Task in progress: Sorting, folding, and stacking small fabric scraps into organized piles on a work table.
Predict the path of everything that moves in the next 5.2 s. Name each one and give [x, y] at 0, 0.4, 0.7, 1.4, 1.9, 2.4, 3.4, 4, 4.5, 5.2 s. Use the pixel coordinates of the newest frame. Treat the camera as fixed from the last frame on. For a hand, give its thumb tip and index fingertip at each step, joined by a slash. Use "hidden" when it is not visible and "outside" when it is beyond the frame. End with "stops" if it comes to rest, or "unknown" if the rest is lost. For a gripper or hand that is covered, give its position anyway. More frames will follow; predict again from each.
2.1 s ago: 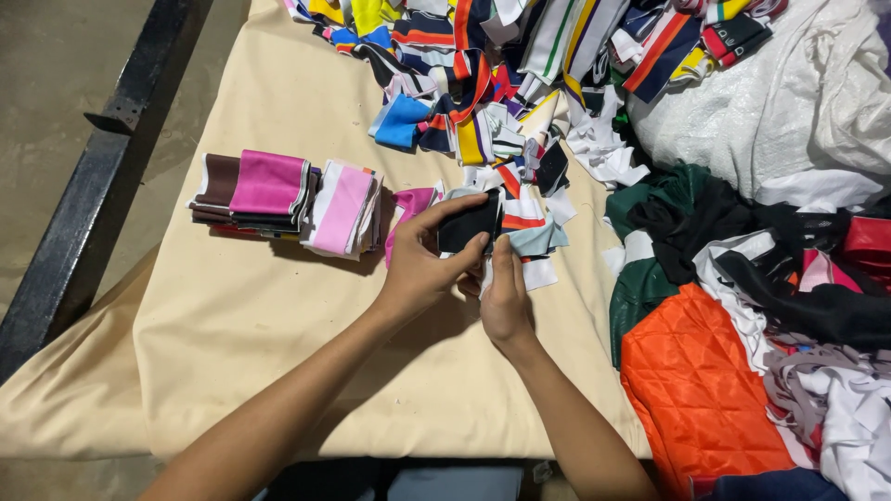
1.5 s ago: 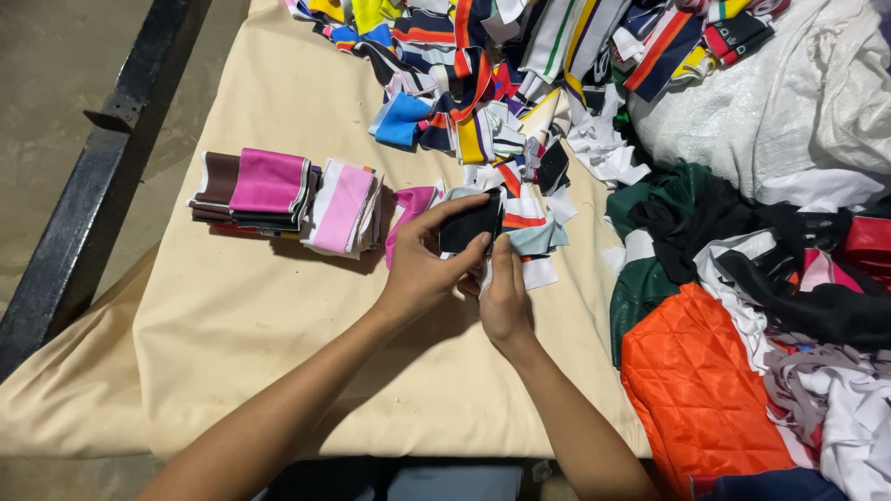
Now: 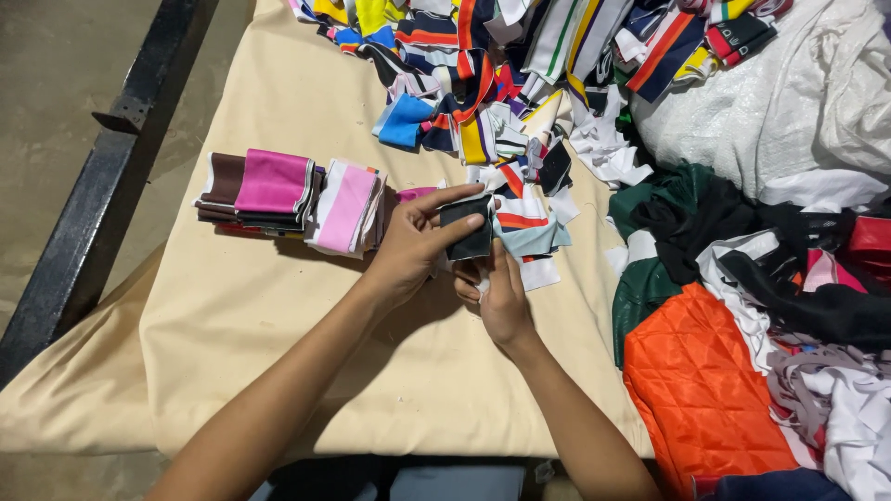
black fabric scrap: [466, 230] [466, 232] [458, 224] [458, 218] [459, 219] [460, 220] [462, 221] [464, 220] [464, 220] [453, 213]
thread snips with white grip: [490, 253] [490, 252] [487, 248] [490, 236] stops
left hand: [482, 220]/[479, 180] [478, 215]/[475, 187] [481, 216]/[471, 182] [479, 219]/[464, 181] [481, 222]/[468, 182] [483, 224]/[469, 180] [488, 230]/[474, 183] [490, 230]/[474, 184] [488, 230]/[475, 185] [471, 207]/[458, 179]

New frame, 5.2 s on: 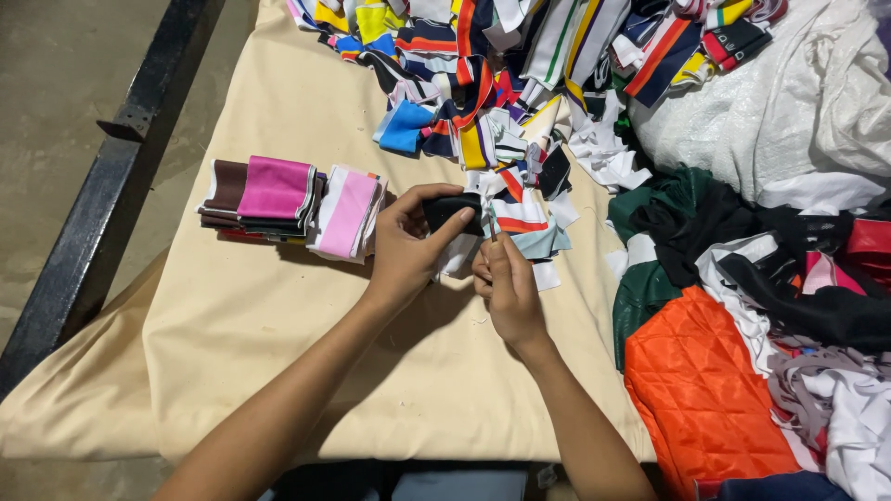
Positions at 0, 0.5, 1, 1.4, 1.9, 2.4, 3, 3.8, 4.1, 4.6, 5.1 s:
black fabric scrap: [452, 216] [444, 219] [458, 234] [468, 239] [473, 235] [471, 236] [465, 240] [455, 225] stops
thread snips with white grip: [493, 232] [479, 257] [518, 235] [525, 231] [529, 226] [530, 225] [533, 223] [493, 243] [493, 244] [487, 231] [487, 229]
left hand: [470, 210]/[458, 182] [460, 208]/[456, 186] [481, 243]/[486, 199] [479, 238]/[486, 213] [490, 234]/[489, 205] [475, 221]/[479, 198] [476, 215]/[473, 195] [469, 206]/[459, 183] [478, 215]/[469, 183] [482, 217]/[469, 188] [479, 217]/[468, 193]
right hand: [499, 240]/[482, 267] [484, 248]/[473, 272] [479, 234]/[493, 229] [504, 223]/[497, 234] [502, 220]/[499, 225] [495, 229]/[500, 219] [516, 216]/[504, 222] [506, 229]/[485, 282] [504, 226]/[482, 270] [493, 238]/[473, 235] [489, 239]/[482, 219]

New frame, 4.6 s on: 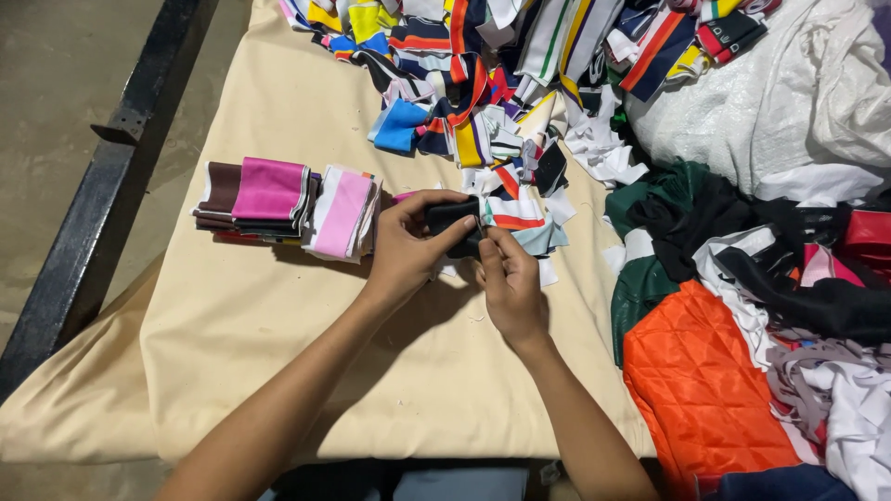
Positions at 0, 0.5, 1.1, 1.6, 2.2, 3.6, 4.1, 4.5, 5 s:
black fabric scrap: [455, 225] [457, 229] [458, 230] [461, 233] [462, 234] [455, 226] [455, 227] [447, 221] [463, 246]
thread snips with white grip: [484, 234] [484, 232] [486, 230] [488, 230] [488, 231] [483, 231] [482, 232] [479, 229] [508, 242]
left hand: [478, 220]/[465, 192] [475, 220]/[464, 196] [477, 222]/[465, 197] [478, 222]/[466, 198] [480, 225]/[467, 201] [473, 220]/[460, 195] [472, 218]/[459, 195] [465, 212]/[451, 188] [489, 253]/[497, 218]
right hand: [490, 241]/[470, 238] [486, 242]/[479, 221] [486, 242]/[483, 221] [490, 240]/[486, 220] [492, 239]/[485, 219] [485, 244]/[477, 227] [484, 241]/[476, 228] [482, 241]/[471, 228] [477, 229]/[480, 228]

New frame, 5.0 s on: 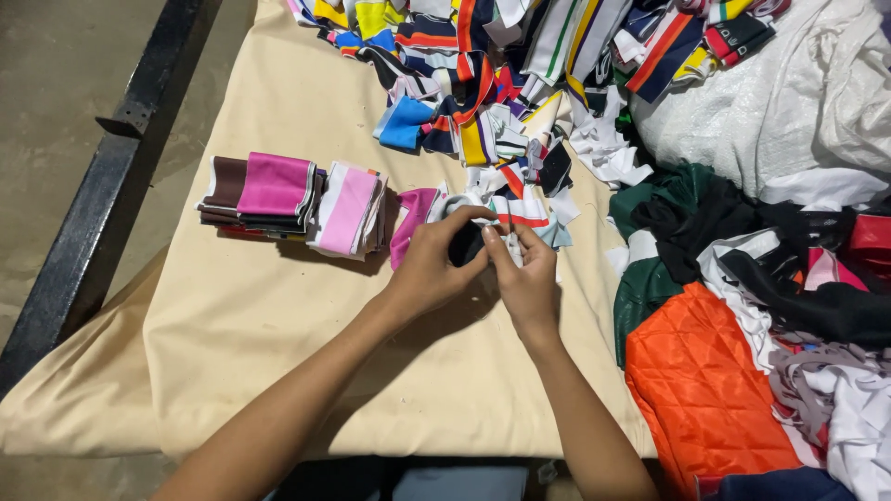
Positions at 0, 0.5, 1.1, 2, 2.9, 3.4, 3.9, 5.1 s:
black fabric scrap: [466, 242] [475, 230] [498, 259] [478, 253] [483, 258] [494, 243] [478, 240] [469, 242]
thread snips with white grip: [512, 239] [527, 225] [529, 225] [511, 236] [533, 225] [545, 224] [535, 227] [534, 228]
left hand: [493, 250]/[501, 215] [485, 237]/[483, 206] [470, 219]/[484, 231] [475, 213]/[455, 224] [489, 223]/[467, 180] [494, 248]/[484, 204] [478, 217]/[464, 210] [484, 224]/[484, 205]
right hand: [481, 226]/[483, 225] [507, 220]/[504, 233] [508, 223]/[502, 223] [492, 227]/[484, 254] [512, 213]/[509, 230] [527, 213]/[520, 226] [499, 228]/[508, 219] [509, 223]/[508, 225]

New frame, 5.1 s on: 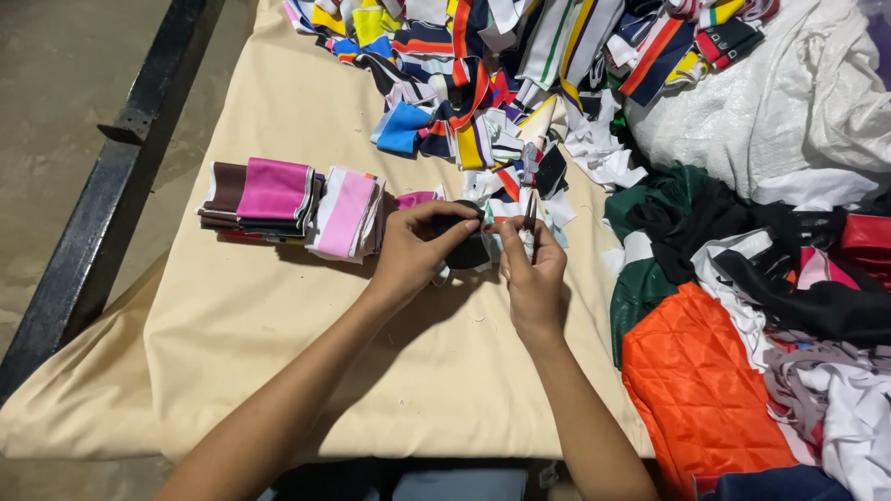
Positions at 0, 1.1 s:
black fabric scrap: [464, 244] [449, 226]
thread snips with white grip: [528, 230] [493, 246]
left hand: [479, 226]/[479, 207] [467, 209]/[455, 177]
right hand: [503, 224]/[502, 227] [512, 220]/[484, 277]

